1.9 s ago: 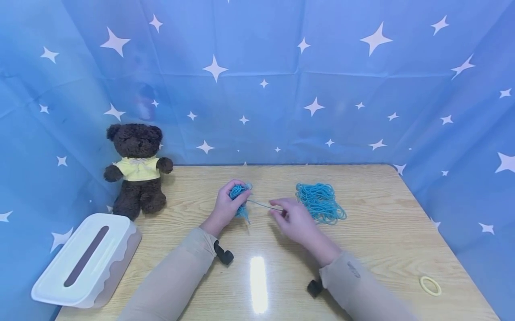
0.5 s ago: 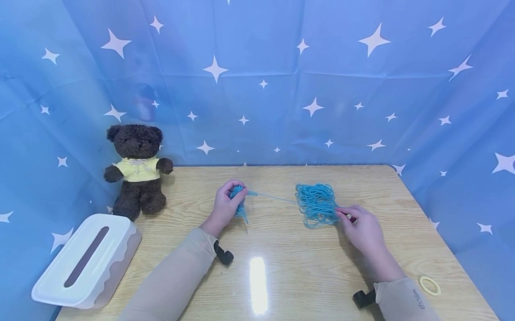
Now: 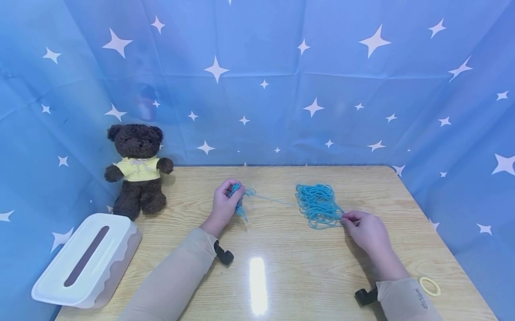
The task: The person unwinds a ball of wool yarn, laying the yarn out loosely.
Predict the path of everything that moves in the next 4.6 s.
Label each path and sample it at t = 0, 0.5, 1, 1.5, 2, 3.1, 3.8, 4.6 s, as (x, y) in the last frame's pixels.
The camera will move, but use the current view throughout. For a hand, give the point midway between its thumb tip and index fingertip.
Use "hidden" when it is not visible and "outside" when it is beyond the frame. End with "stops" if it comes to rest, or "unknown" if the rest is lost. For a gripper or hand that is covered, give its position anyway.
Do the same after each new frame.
right hand: (349, 219) (300, 207) (266, 201) (294, 200) (336, 205) (330, 207) (263, 205) (335, 205)

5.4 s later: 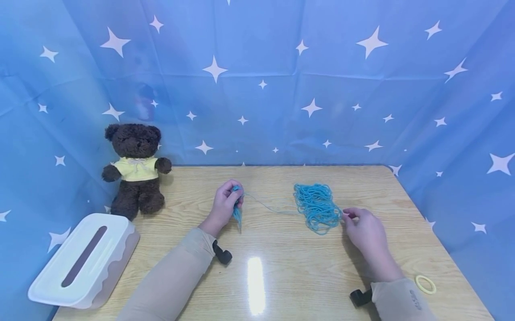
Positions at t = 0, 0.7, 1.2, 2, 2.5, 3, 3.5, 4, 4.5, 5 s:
right hand: (349, 213) (260, 200) (284, 202) (355, 209) (344, 210) (274, 203) (273, 201) (318, 200) (351, 210) (346, 217)

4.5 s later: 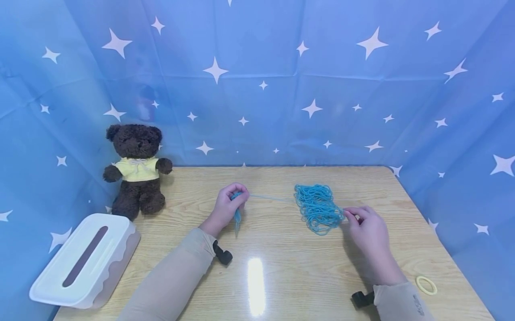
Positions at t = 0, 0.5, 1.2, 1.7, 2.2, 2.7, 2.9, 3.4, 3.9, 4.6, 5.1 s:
right hand: (351, 211) (347, 217) (266, 201) (287, 199) (333, 207) (355, 219) (352, 222) (297, 206) (269, 207) (317, 201) (345, 208)

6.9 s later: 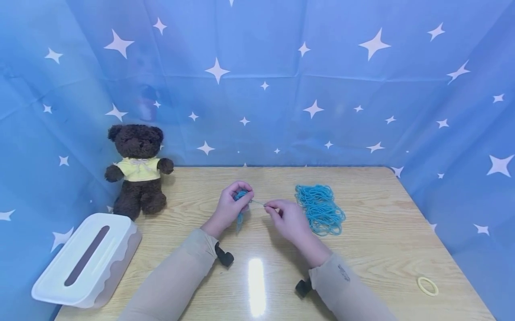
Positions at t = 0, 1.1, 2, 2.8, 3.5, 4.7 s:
right hand: (271, 208) (351, 222) (290, 208) (302, 207) (350, 222) (269, 214)

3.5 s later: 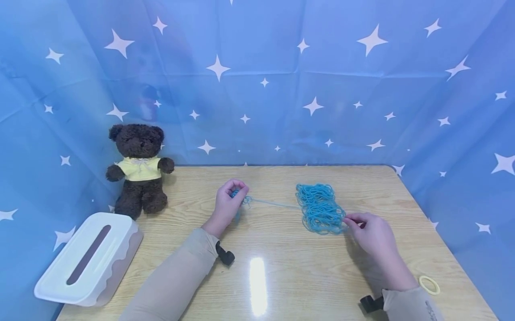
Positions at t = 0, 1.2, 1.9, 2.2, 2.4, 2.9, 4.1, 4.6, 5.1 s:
left hand: (253, 188) (261, 195) stops
right hand: (351, 220) (270, 212) (307, 207) (326, 208) (340, 211) (351, 221) (268, 212) (274, 212) (322, 209)

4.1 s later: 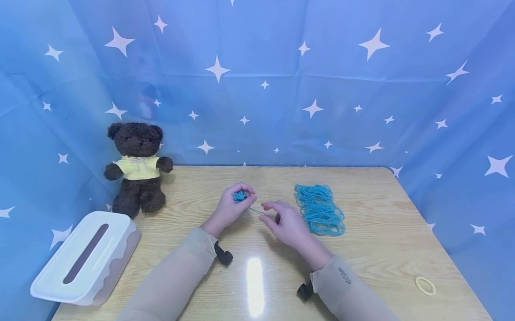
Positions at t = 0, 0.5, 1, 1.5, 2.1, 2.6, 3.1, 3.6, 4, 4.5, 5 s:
right hand: (266, 212) (273, 212) (321, 210) (351, 223) (316, 211) (264, 209) (304, 214) (346, 217) (349, 222) (283, 208) (278, 209)

